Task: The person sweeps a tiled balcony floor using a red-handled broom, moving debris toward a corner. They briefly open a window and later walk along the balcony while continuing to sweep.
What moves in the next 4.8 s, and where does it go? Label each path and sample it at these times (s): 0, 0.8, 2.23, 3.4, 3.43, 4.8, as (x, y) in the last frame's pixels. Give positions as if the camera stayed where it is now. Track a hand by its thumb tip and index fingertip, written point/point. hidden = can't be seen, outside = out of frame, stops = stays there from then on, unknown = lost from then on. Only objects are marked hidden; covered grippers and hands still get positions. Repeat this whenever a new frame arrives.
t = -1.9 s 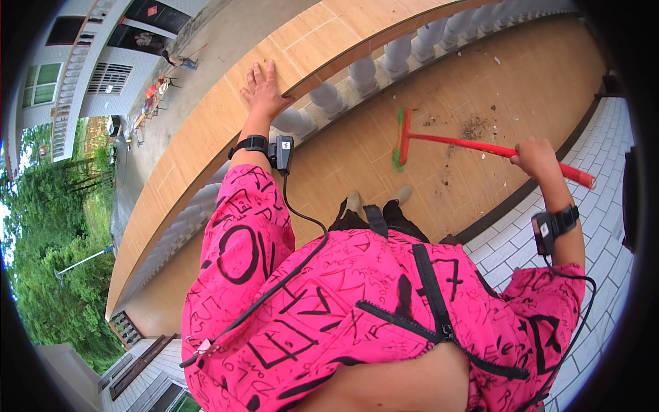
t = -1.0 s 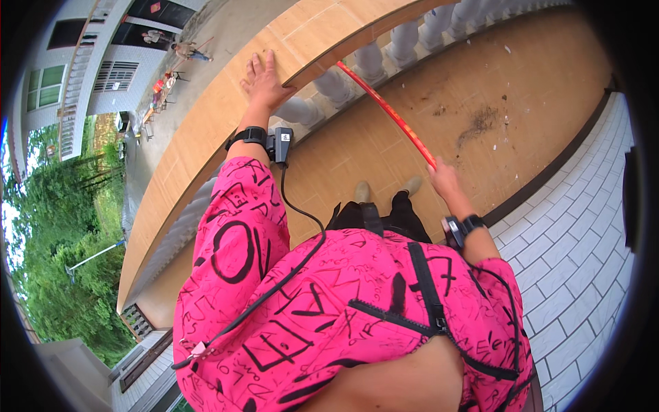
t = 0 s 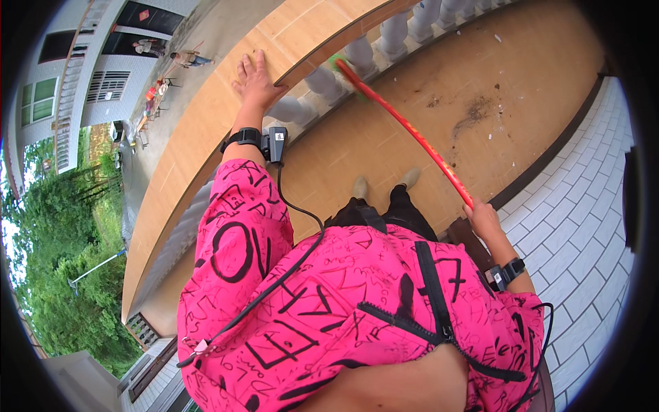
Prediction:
red-handled broom with green bristles: (412, 130) (387, 112) (440, 116) (423, 149) (416, 155) (473, 116)
right hand: (466, 205)/(473, 200) (440, 175)/(448, 173) (484, 192)/(492, 195) (474, 223)/(478, 233) (466, 223)/(471, 233) (522, 151)/(533, 156)

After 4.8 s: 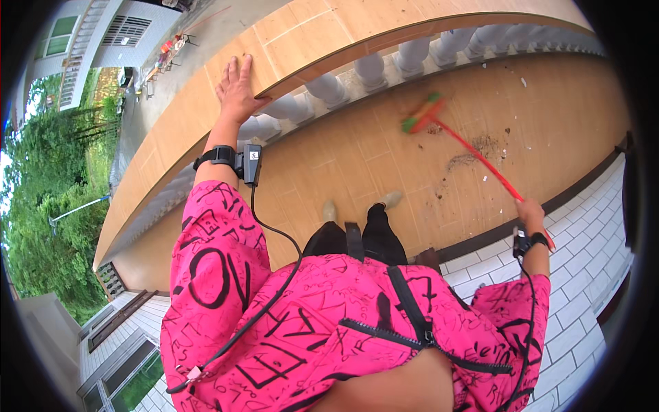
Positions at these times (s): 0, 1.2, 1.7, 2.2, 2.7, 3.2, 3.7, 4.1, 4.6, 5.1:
red-handled broom with green bristles: (477, 154) (455, 209) (404, 239) (355, 246) (419, 215) (372, 256) (380, 243) (451, 233) (350, 296) (364, 308)
left hand: (266, 100)/(249, 57) (272, 116)/(255, 77) (250, 91)/(236, 55) (262, 97)/(246, 60) (267, 91)/(255, 53) (236, 76)/(226, 39) (236, 68)/(227, 33) (269, 57)/(271, 19) (354, 62)/(364, 30) (364, 60)/(355, 29)
right hand: (515, 198)/(524, 205) (433, 273)/(430, 279) (368, 274)/(361, 279) (320, 300)/(319, 304) (376, 256)/(372, 259) (324, 285)/(312, 288) (336, 283)/(329, 286) (406, 263)/(397, 265) (308, 335)/(305, 338) (328, 357)/(326, 359)

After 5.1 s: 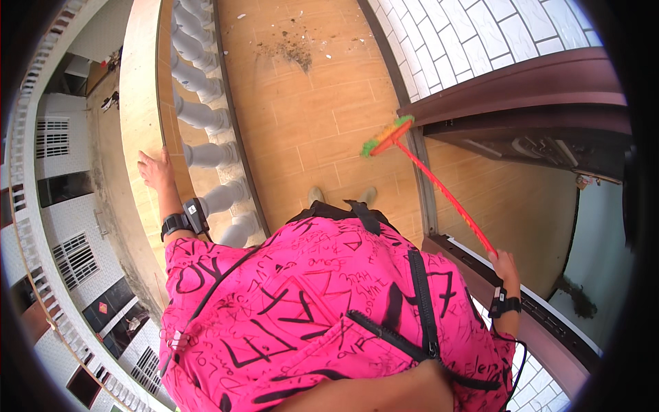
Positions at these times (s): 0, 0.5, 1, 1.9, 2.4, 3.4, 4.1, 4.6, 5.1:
red-handled broom with green bristles: (445, 192) (433, 145) (417, 147) (405, 125) (331, 85) (382, 74) (368, 123) (295, 36) (306, 103)
left hand: (164, 148)/(139, 152) (189, 150)/(164, 152) (176, 197)/(154, 195) (168, 269)/(150, 270) (167, 271)/(148, 269) (147, 258)/(124, 248) (144, 220)/(113, 227) (165, 179)/(127, 181) (178, 201)/(140, 205)
right hand: (494, 252)/(497, 254) (469, 187)/(473, 200) (464, 190)/(469, 201) (467, 175)/(474, 183) (371, 121)/(381, 134) (423, 131)/(429, 139) (425, 161)/(435, 165) (339, 64)/(352, 79) (346, 46)/(354, 37)

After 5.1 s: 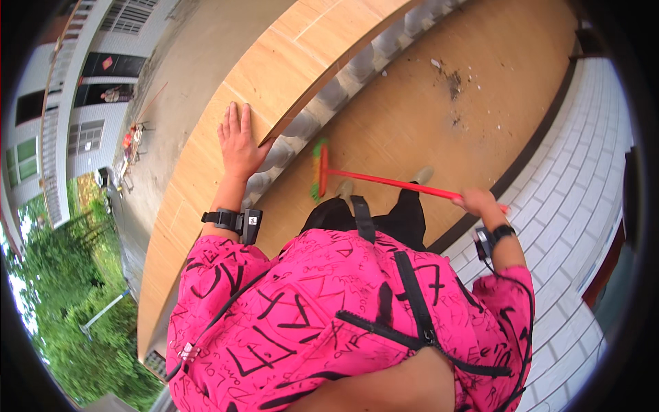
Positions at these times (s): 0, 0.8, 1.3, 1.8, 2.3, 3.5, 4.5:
red-handled broom with green bristles: (396, 183) (447, 142) (349, 114) (404, 142) (379, 102) (405, 173) (422, 113)
left hand: (269, 139)/(245, 107) (236, 161)/(209, 131) (238, 141)/(211, 117) (261, 214)/(239, 204) (270, 241)/(249, 236) (234, 135)/(209, 122) (242, 130)/(210, 102)
right hand: (454, 201)/(465, 200) (521, 172)/(531, 172) (418, 132)/(436, 127) (485, 168)/(502, 166) (436, 116)/(451, 111) (473, 205)/(488, 200) (479, 110)/(491, 95)

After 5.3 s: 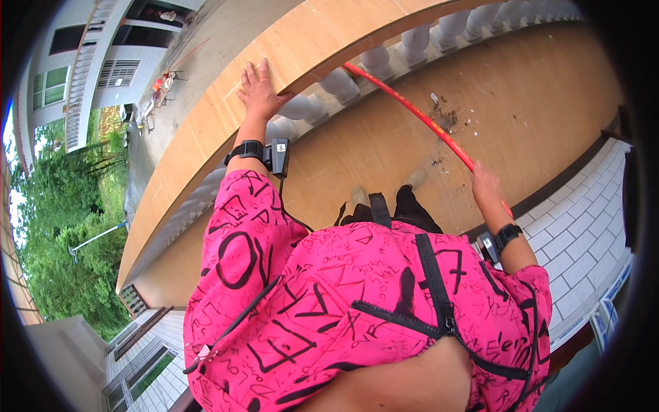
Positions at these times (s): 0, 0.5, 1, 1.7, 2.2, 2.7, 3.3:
red-handled broom with green bristles: (420, 116) (453, 154) (461, 140) (446, 173) (412, 173) (391, 137) (410, 189)
right hand: (475, 174)/(478, 171) (505, 236)/(511, 237) (497, 220)/(505, 222) (480, 247)/(487, 247) (466, 231)/(477, 230) (440, 194)/(450, 193) (461, 247)/(469, 245)

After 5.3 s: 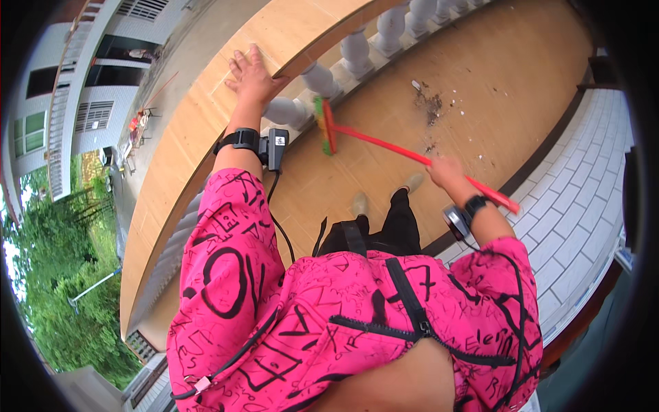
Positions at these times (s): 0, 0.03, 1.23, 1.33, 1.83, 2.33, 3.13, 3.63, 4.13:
red-handled broom with green bristles: (402, 151) (406, 157) (440, 121) (457, 110) (398, 171) (451, 120) (459, 184) (347, 288) (390, 258)
left hand: (286, 80)/(251, 46) (287, 80)/(252, 46) (232, 133)/(201, 100) (232, 133)/(200, 100) (237, 127)/(205, 97) (240, 127)/(207, 96) (217, 144)/(189, 112) (285, 102)/(283, 63) (294, 118)/(295, 84)
right hand: (424, 168)/(433, 167) (431, 174)/(439, 172) (461, 130)/(471, 131) (483, 121)/(491, 124) (432, 177)/(438, 175) (489, 130)/(498, 130) (469, 220)/(472, 226) (316, 337)/(316, 340) (352, 303)/(347, 304)

